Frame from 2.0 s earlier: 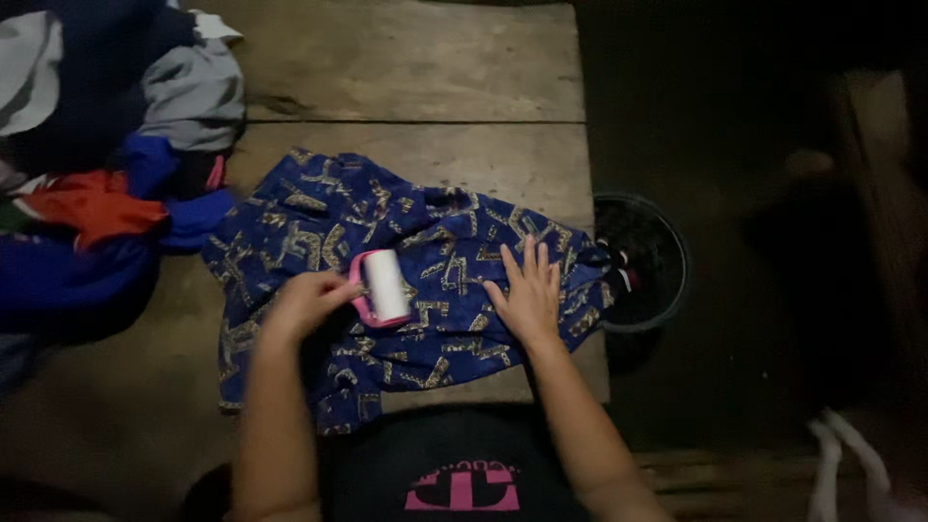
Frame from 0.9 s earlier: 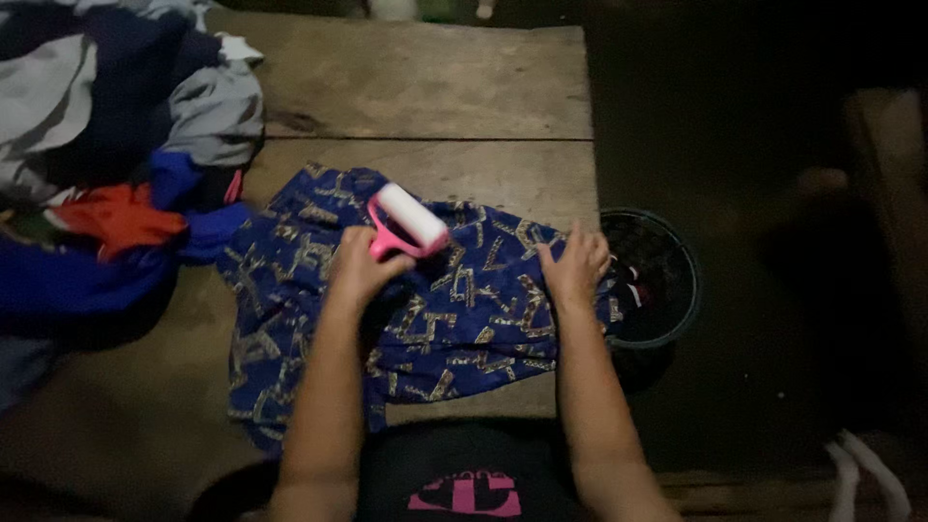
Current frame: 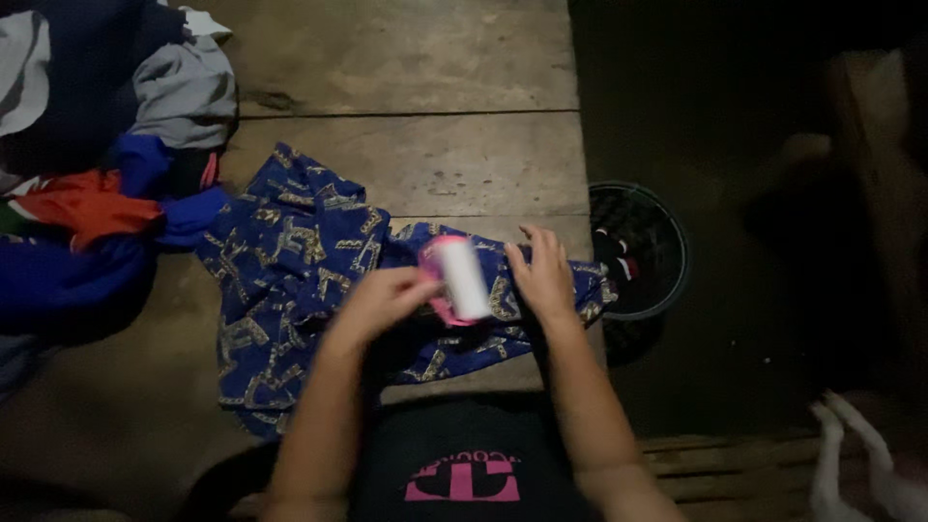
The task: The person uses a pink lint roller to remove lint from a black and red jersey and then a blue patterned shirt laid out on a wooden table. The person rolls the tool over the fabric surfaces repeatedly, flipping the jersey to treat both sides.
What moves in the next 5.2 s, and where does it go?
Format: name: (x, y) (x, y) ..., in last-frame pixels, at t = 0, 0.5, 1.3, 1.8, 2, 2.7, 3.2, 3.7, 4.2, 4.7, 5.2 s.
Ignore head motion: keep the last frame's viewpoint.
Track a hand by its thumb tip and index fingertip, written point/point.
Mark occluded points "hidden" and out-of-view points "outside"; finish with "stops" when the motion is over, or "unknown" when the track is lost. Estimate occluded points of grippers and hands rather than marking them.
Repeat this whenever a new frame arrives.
pink lint roller: (454, 281) (338, 286) (398, 262) (349, 288) (425, 284) (235, 270) (222, 267) (210, 317) (342, 293) (418, 285) (289, 256)
blue shirt with gold pattern: (384, 297) (384, 297) (384, 297) (384, 297) (384, 297) (384, 297) (386, 293) (383, 293) (381, 293) (365, 295) (376, 302)
left hand: (432, 289)/(428, 289) (326, 282)/(311, 292) (375, 260)/(368, 260) (338, 279)/(323, 285) (408, 272)/(394, 276) (260, 287)/(241, 292) (238, 301)/(223, 290) (231, 350)/(209, 341) (327, 298)/(318, 312) (404, 283)/(391, 288) (292, 288)/(279, 279)
right hand: (507, 246)/(524, 226) (506, 253)/(519, 256) (509, 253)/(521, 254) (508, 254)/(519, 254) (508, 254)/(518, 255) (416, 241)/(423, 207) (386, 208)/(393, 206) (480, 242)/(483, 237) (487, 250)/(493, 247) (472, 255)/(484, 246) (462, 255)/(482, 250)

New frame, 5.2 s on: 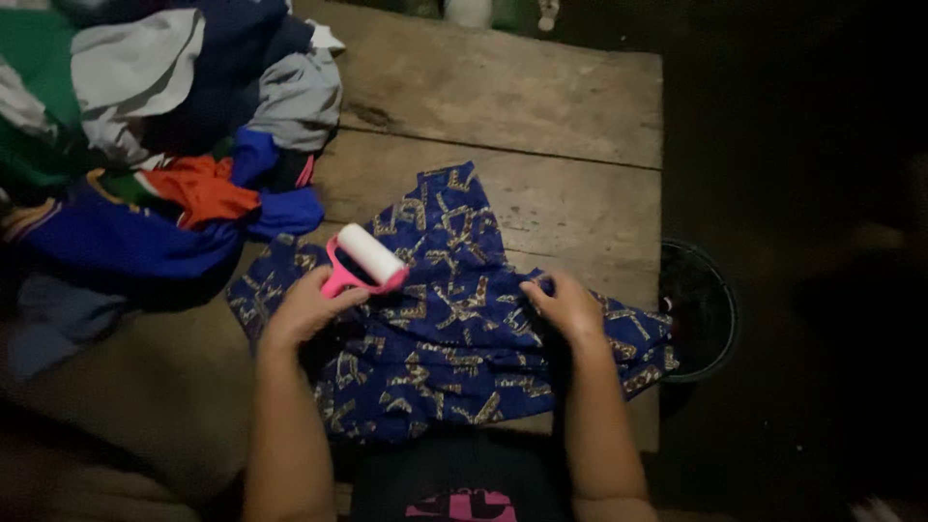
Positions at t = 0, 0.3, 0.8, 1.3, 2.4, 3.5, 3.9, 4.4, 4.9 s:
pink lint roller: (364, 264) (359, 218) (302, 297) (454, 328) (385, 329) (474, 266) (383, 291) (374, 294) (383, 343)
left hand: (363, 295)/(350, 284) (369, 244)/(340, 226) (293, 326)/(283, 315) (440, 332)/(428, 336) (369, 333)/(358, 349) (462, 267)/(446, 277) (377, 285)/(363, 288) (365, 295)/(349, 301) (372, 344)/(354, 355)
right hand: (525, 288)/(543, 286) (522, 267)/(532, 267) (533, 345)/(538, 333) (489, 310)/(508, 296) (489, 295)/(501, 283) (517, 289)/(521, 281) (519, 289)/(522, 279) (518, 284)/(520, 276) (447, 328)/(450, 288)

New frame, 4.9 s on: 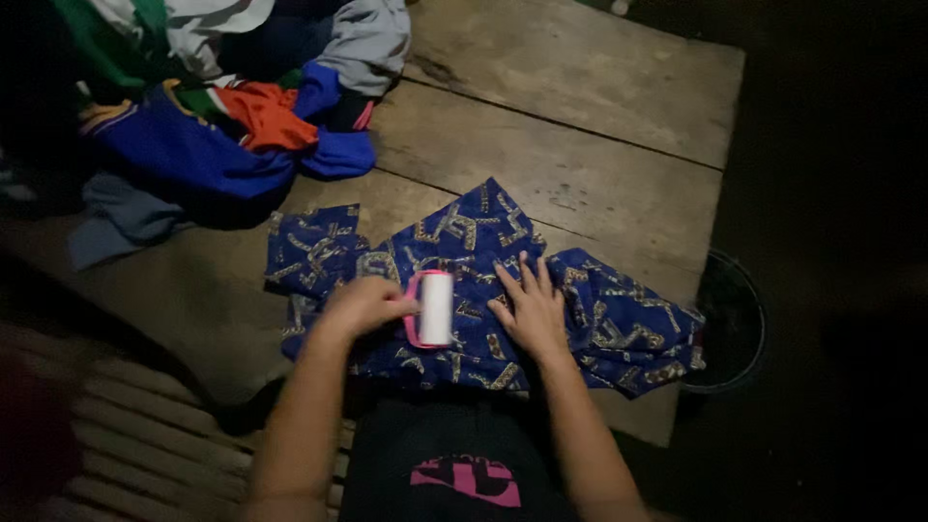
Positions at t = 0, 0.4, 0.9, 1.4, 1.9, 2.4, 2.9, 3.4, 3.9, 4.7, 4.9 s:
pink lint roller: (428, 309) (399, 298) (324, 298) (480, 260) (692, 281) (784, 308) (745, 290) (572, 258) (310, 181) (229, 206) (253, 220)
blue shirt with gold pattern: (486, 302) (486, 302) (486, 302) (499, 302) (611, 328) (662, 314) (680, 336) (680, 336) hidden hidden hidden
royal blue jersey with yellow trim: (210, 157) (210, 157) (210, 157) (210, 157) (210, 157) (210, 157) (210, 157) (210, 157) (210, 157) (293, 196) (350, 214)
orange jersey with green and white trim: (261, 116) (261, 116) (261, 116) (261, 116) (261, 116) (261, 116) (261, 116) (261, 116) (261, 116) (261, 116) (298, 151)
left hand: (418, 308)/(398, 315) (390, 303)/(377, 310) (316, 304)/(302, 311) (480, 298)/(476, 269) (680, 338)/(684, 325) (776, 362)/(762, 352) (753, 335)/(751, 323) (572, 307)/(563, 286) (351, 217)/(333, 216) (272, 223)/(248, 219) (298, 225)/(259, 216)
right hand: (490, 305)/(500, 267) (465, 315)/(475, 273) (456, 348)/(470, 275) (509, 308)/(522, 277) (666, 348)/(709, 337) (772, 356)/(821, 369) (721, 325)/(739, 314) (571, 302)/(570, 286) (366, 237)/(361, 215) (314, 227)/(317, 225) (394, 267)/(400, 253)

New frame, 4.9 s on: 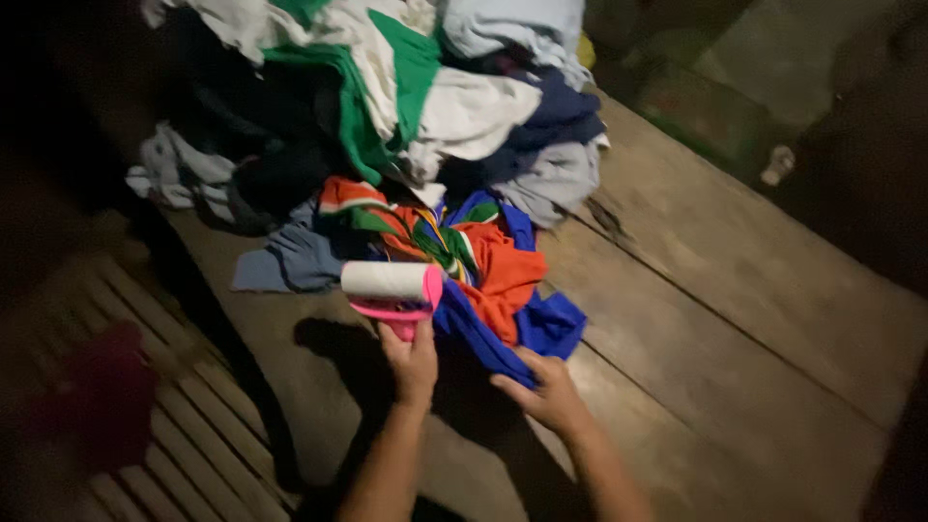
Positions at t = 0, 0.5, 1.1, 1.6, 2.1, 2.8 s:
pink lint roller: (393, 294) (524, 390) (473, 328) (367, 292) (403, 289) (395, 261)
royal blue jersey with yellow trim: (478, 322) (614, 402) (594, 379) stops
orange jersey with green and white trim: (464, 261) (502, 355) (493, 351) (440, 315) (419, 306) (449, 278)
left hand: (427, 312)/(399, 292) (494, 417)/(499, 399) (506, 377)/(486, 344) (417, 327)/(391, 300) (426, 322)/(405, 297) (427, 291)/(386, 261)
right hand: (498, 383)/(507, 371) (586, 426)/(585, 411) (504, 368)/(504, 333) (467, 349)/(453, 280) (446, 398)/(463, 322) (458, 353)/(480, 282)

